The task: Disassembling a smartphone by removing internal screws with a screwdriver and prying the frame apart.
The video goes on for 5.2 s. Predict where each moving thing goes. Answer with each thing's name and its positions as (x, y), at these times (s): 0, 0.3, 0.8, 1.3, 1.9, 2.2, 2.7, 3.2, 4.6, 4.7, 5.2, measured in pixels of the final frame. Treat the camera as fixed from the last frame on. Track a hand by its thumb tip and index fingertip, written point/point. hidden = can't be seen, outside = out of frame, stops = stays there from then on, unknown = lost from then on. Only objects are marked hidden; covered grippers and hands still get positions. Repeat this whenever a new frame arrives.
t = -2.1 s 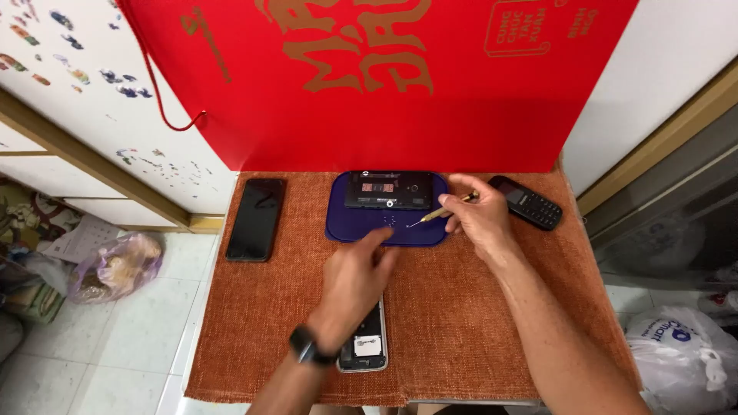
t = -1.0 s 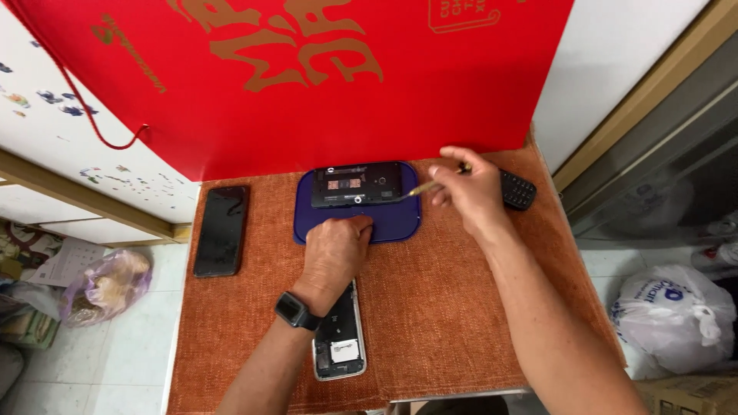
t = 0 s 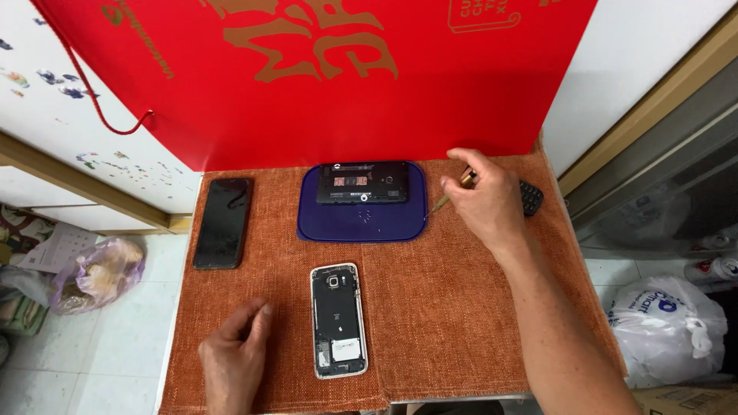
gold precision screwdriver: (450, 195) (445, 196) (388, 240) (378, 250) (372, 251) (371, 252) (374, 252) (373, 252) (368, 257) stops
left hand: (270, 312)/(264, 300) (271, 326)/(264, 314) (286, 332)/(287, 324) stops
right hand: (443, 182)/(448, 155) (439, 185)/(445, 154) (381, 232)/(385, 201) (377, 243)/(382, 209) (373, 249)/(375, 215) (370, 249)/(374, 216) (372, 244)/(376, 215) (369, 242)/(376, 216) (368, 250)/(367, 224) (366, 251)/(367, 224) (363, 254)/(364, 229)

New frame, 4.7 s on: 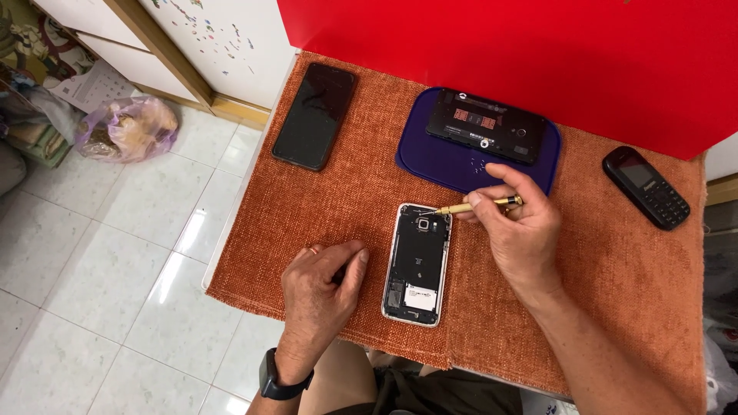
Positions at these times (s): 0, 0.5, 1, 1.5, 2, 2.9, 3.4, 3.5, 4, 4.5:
gold precision screwdriver: (470, 206) (470, 208) (444, 201) hidden hidden hidden hidden hidden hidden hidden
left hand: (366, 253)/(364, 247) (367, 253)/(365, 247) (366, 252)/(364, 247) (363, 252)/(364, 249) (363, 255)/(363, 246) (410, 332)/(406, 268) (412, 333)/(405, 268) (412, 332)/(406, 267) (410, 332)/(404, 270) (386, 319)/(388, 263)
right hand: (472, 200)/(486, 170) (471, 202)/(484, 174) (442, 206)/(421, 166) (424, 196)/(392, 168) (412, 195)/(403, 179) (422, 209)/(382, 176) (420, 186)/(395, 171) (424, 205)/(375, 177) (410, 193)/(401, 182) (429, 205)/(382, 187)

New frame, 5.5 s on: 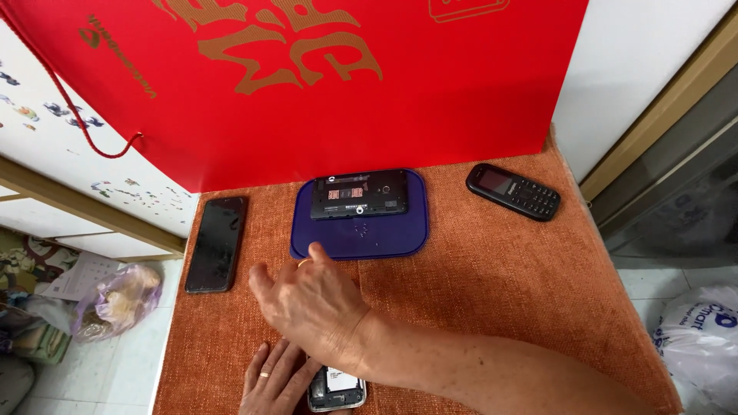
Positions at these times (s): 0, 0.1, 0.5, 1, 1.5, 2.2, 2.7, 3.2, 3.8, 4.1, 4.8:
left hand: (341, 404)/(319, 352) (345, 410)/(319, 354) (349, 406)/(321, 352) (351, 407)/(322, 356) outside/(316, 363) outside/(320, 361) outside/(318, 361) stops
right hand: (287, 291)/(260, 260) (285, 293)/(255, 260) (292, 292)/(255, 275) (308, 276)/(273, 268) (298, 279)/(267, 261) (305, 297)/(260, 279) (288, 288)/(265, 272) (299, 280)/(249, 269) (294, 283)/(269, 268) (283, 293)/(260, 270) (294, 299)/(267, 280)

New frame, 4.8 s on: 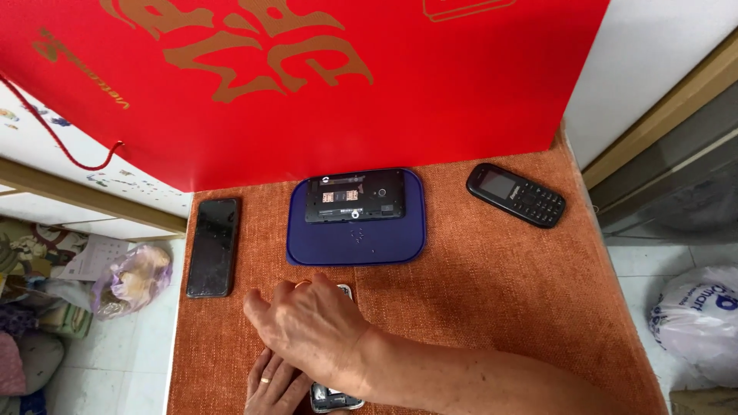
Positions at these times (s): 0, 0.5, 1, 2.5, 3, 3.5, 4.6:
left hand: (346, 408)/(320, 363) (350, 409)/(323, 362) (347, 409)/(321, 365) outside unknown
right hand: (290, 313)/(262, 296) (298, 317)/(247, 305) (302, 287)/(266, 285) (282, 293)/(252, 277) (296, 298)/(265, 286) (289, 306)/(264, 295) (299, 294)/(264, 278)

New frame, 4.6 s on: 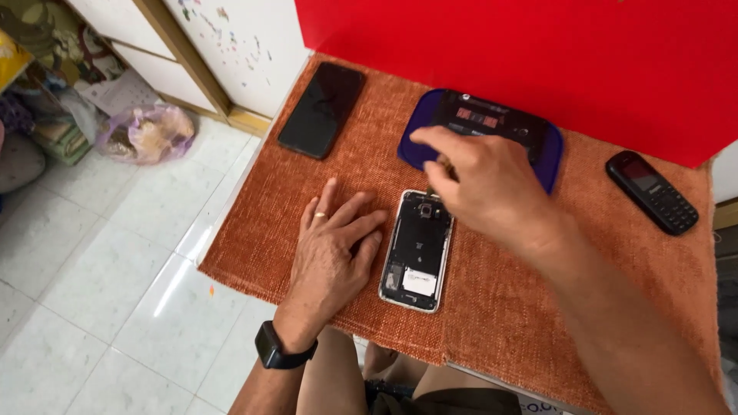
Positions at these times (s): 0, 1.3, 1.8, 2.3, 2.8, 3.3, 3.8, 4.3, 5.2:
gold precision screwdriver: (441, 168) (440, 173) (437, 178) (439, 173) (439, 178) (438, 183) (439, 177) hidden hidden
left hand: (379, 236)/(389, 216) (398, 252)/(392, 222) (399, 256)/(399, 233) (381, 238)/(383, 222) (377, 241)/(371, 239) (403, 261)/(402, 240) (399, 257)/(397, 236) (401, 262)/(402, 242) (404, 268)/(401, 246)
right hand: (435, 172)/(411, 138) (426, 163)/(415, 129) (428, 181)/(397, 141) (425, 164)/(410, 137) (426, 183)/(388, 139) (426, 164)/(421, 142) (437, 162)/(410, 131) (422, 182)/(389, 146) (433, 163)/(418, 138)

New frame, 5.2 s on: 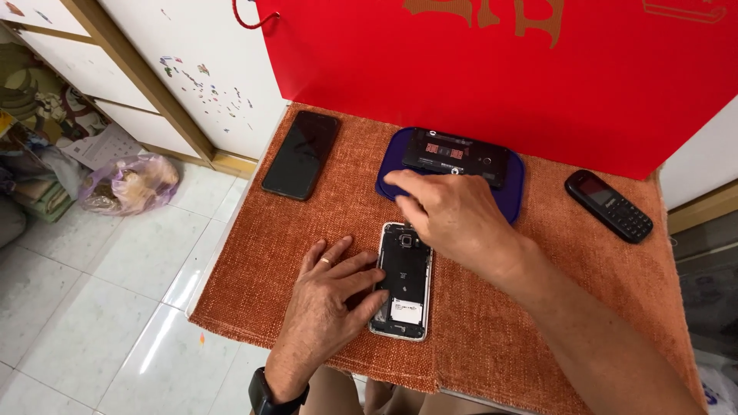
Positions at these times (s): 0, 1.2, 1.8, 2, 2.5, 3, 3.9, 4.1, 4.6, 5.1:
right hand: (404, 196)/(388, 174) (403, 209)/(371, 179) (401, 201)/(390, 178) (400, 215)/(367, 189) (399, 202)/(390, 178) (400, 210)/(367, 184) (391, 193)/(390, 179) (405, 211)/(361, 178) (394, 215)/(364, 186) (396, 199)/(386, 180)

